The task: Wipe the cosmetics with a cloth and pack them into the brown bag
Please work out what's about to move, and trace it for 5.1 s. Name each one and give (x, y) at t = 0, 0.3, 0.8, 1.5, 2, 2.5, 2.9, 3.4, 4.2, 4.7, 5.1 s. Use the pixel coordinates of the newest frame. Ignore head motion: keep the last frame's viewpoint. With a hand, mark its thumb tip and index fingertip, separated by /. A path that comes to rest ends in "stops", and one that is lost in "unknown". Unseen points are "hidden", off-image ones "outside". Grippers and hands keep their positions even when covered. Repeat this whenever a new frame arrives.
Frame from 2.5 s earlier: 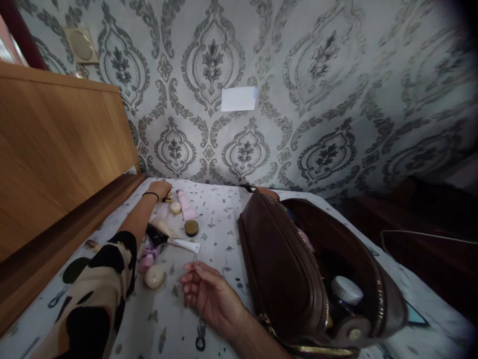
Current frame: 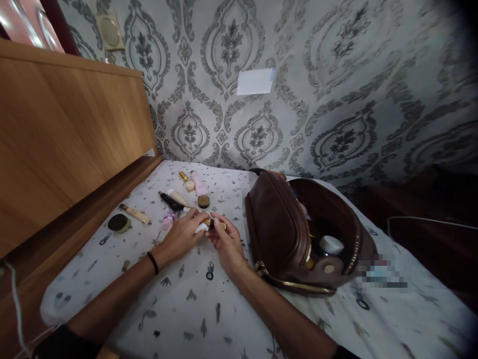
white wiping cloth: (202, 227) (189, 220) (206, 232) (195, 231) (201, 237) (189, 229) (209, 246) (192, 230) (199, 235) (186, 221) (156, 202)
small gold cosmetic bottle: (214, 224) (213, 231) (219, 235) (213, 232) (212, 236) (204, 234) (207, 229) (208, 235) (203, 227) stops
left hand: (202, 227)/(210, 221) (197, 213)/(200, 206) (212, 223)/(211, 225) (200, 213)/(202, 229) (204, 222)/(204, 231) (199, 214)/(197, 226) (215, 236)/(208, 218) (194, 212)/(197, 225) (202, 223)/(203, 216) (190, 210)/(194, 206) (155, 193)/(159, 193)
right hand: (215, 219)/(212, 215) (213, 230)/(215, 225) (215, 231)/(216, 229) (212, 229)/(211, 227) (214, 229)/(210, 239) (207, 235)/(207, 233) (212, 231)/(211, 237) (204, 238)/(209, 236) (209, 233)/(208, 246) (207, 234)/(205, 240) (205, 236)/(205, 240)

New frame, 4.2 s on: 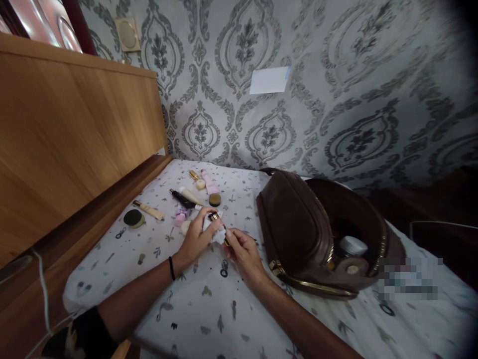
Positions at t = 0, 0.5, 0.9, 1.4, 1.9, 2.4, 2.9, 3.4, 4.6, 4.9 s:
white wiping cloth: (215, 231) (201, 217) (170, 198) (175, 196) (175, 195) (173, 198) (170, 200) (173, 202) (178, 200) (181, 202)
small gold cosmetic bottle: (218, 223) (225, 227) (226, 228) (224, 232) (223, 233) (220, 232) (218, 230) (220, 233) (214, 228) (207, 222)
left hand: (218, 220)/(218, 213) (206, 206)/(208, 203) (170, 190)/(172, 190) (185, 193)/(175, 196) (185, 197)/(173, 192) (183, 200)/(176, 201) (181, 195)/(174, 197) (187, 196)/(180, 192) (191, 196)/(185, 189) (193, 198)/(188, 188)
right hand: (226, 230)/(223, 243) (224, 231)/(220, 236) (222, 233)/(219, 237) (220, 234)/(218, 239) (220, 236)/(217, 240) (219, 235)/(218, 239) (218, 236)/(217, 239) (218, 237)/(218, 240) (215, 231)/(215, 235) (211, 225)/(211, 225)

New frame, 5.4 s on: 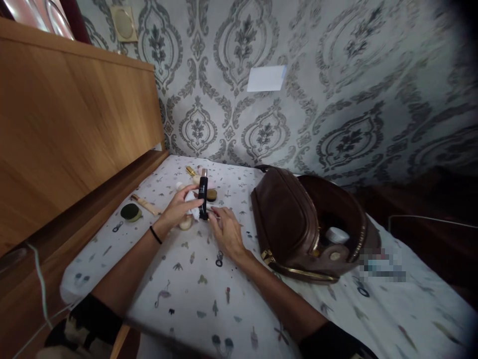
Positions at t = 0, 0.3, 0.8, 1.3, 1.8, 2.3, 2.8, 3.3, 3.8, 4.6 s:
white wiping cloth: (193, 204) (206, 213) (207, 209) (210, 215) (215, 229) (220, 223) (217, 232) (197, 209) (209, 215) hidden
black tube with silver cap: (203, 194) (215, 201) (224, 206) (252, 226) (234, 221) (232, 234) (228, 252) (215, 239) (215, 240) (210, 229)
left hand: (204, 200)/(201, 187) (216, 207)/(215, 195) (206, 196)/(208, 195) (219, 213)/(222, 209) (214, 229)/(218, 222) (223, 218)/(227, 209) (221, 215)/(221, 222) (200, 188)/(198, 206) (206, 194)/(202, 209) unknown
right hand: (209, 214)/(207, 208) (218, 207)/(213, 203) (218, 223)/(216, 218) (221, 227)/(215, 229) (242, 235)/(227, 224) (228, 222)/(228, 215) (216, 230)/(215, 224) (216, 232)/(210, 218) (213, 235)/(213, 229) (211, 237)/(212, 233)

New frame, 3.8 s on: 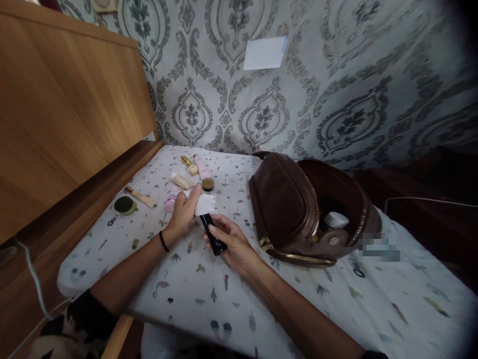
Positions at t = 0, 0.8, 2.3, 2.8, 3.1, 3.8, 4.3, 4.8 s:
white wiping cloth: (205, 204) hidden (190, 195) (196, 197) (199, 199) (205, 200) (194, 199) (202, 202)
black tube with silver cap: (211, 229) (206, 219) (202, 211) (209, 209) (217, 198) (212, 207) (205, 212) (209, 210)
right hand: (209, 225)/(210, 219) (207, 227)/(209, 223) (204, 232)/(202, 228) (207, 226)/(207, 223) (214, 221)/(213, 216) (210, 222)/(208, 220) (211, 224)/(204, 224) (212, 221)/(204, 222)

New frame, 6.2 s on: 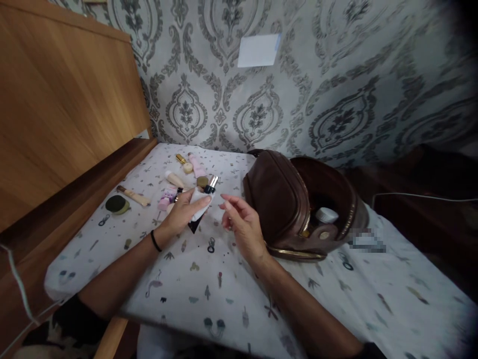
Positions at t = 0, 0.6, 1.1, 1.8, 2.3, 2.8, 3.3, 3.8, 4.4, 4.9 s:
white wiping cloth: (200, 204) (205, 213) (210, 228) (210, 234) (206, 231) (207, 232) (209, 236) (218, 235) (227, 275) (246, 246)
black tube with silver cap: (203, 202) (209, 223) (214, 224) (224, 217) (219, 219) (213, 230) (224, 222) (230, 228) (261, 247) (300, 263)
left hand: (211, 196)/(206, 202) (216, 198)/(213, 220) (222, 228)/(221, 234) (220, 235)/(222, 239) (218, 223)/(225, 237) (219, 223)/(221, 237) (221, 240)/(228, 233) (229, 243)/(229, 235) (247, 261)/(240, 275) (260, 237)/(253, 217)
right hand: (225, 201)/(221, 197) (224, 201)/(222, 205) (227, 200)/(224, 204) (233, 196)/(232, 191) (235, 195)/(230, 194) (222, 203)/(231, 209) (241, 192)/(232, 192) (242, 192)/(248, 202) (282, 258)/(256, 233) (301, 266)/(290, 277)

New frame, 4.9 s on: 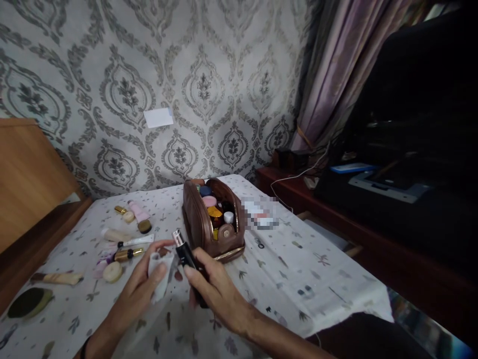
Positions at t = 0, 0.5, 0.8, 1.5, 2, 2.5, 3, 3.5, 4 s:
white wiping cloth: (162, 271) (154, 259) (172, 260) (194, 185) stops
black tube with silver cap: (189, 265) (192, 274) (212, 248) (257, 176) (237, 166) (209, 172) hidden hidden hidden
left hand: (166, 259)/(170, 243) (160, 242)/(163, 256) (176, 240)/(178, 257) (196, 184)/(201, 184) (204, 183)/(198, 191) stops
right hand: (183, 267)/(190, 279) (203, 288)/(197, 268) (237, 242)/(226, 237) (283, 164)/(278, 169) (248, 155)/(245, 160) (211, 163)/(208, 164) (199, 180)/(196, 180) (193, 182)/(196, 183) (192, 179)/(194, 181)

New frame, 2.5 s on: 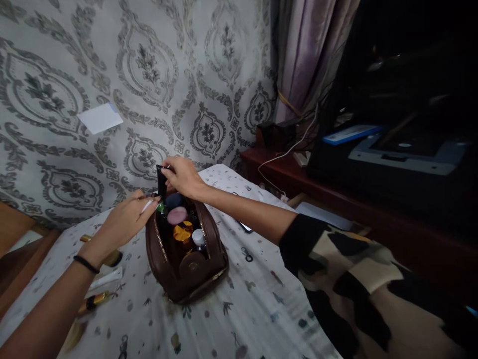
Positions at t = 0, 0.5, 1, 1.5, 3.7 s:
white wiping cloth: (147, 206) (148, 206) (148, 205) (148, 205) (69, 277)
left hand: (157, 202)/(154, 213) (158, 201)/(156, 212) (156, 201)/(159, 209) (156, 201)/(158, 210) (83, 262)/(92, 255)
right hand: (162, 171)/(159, 172) (160, 192)/(156, 193) (153, 196)/(158, 195) (150, 193)/(155, 193) unknown

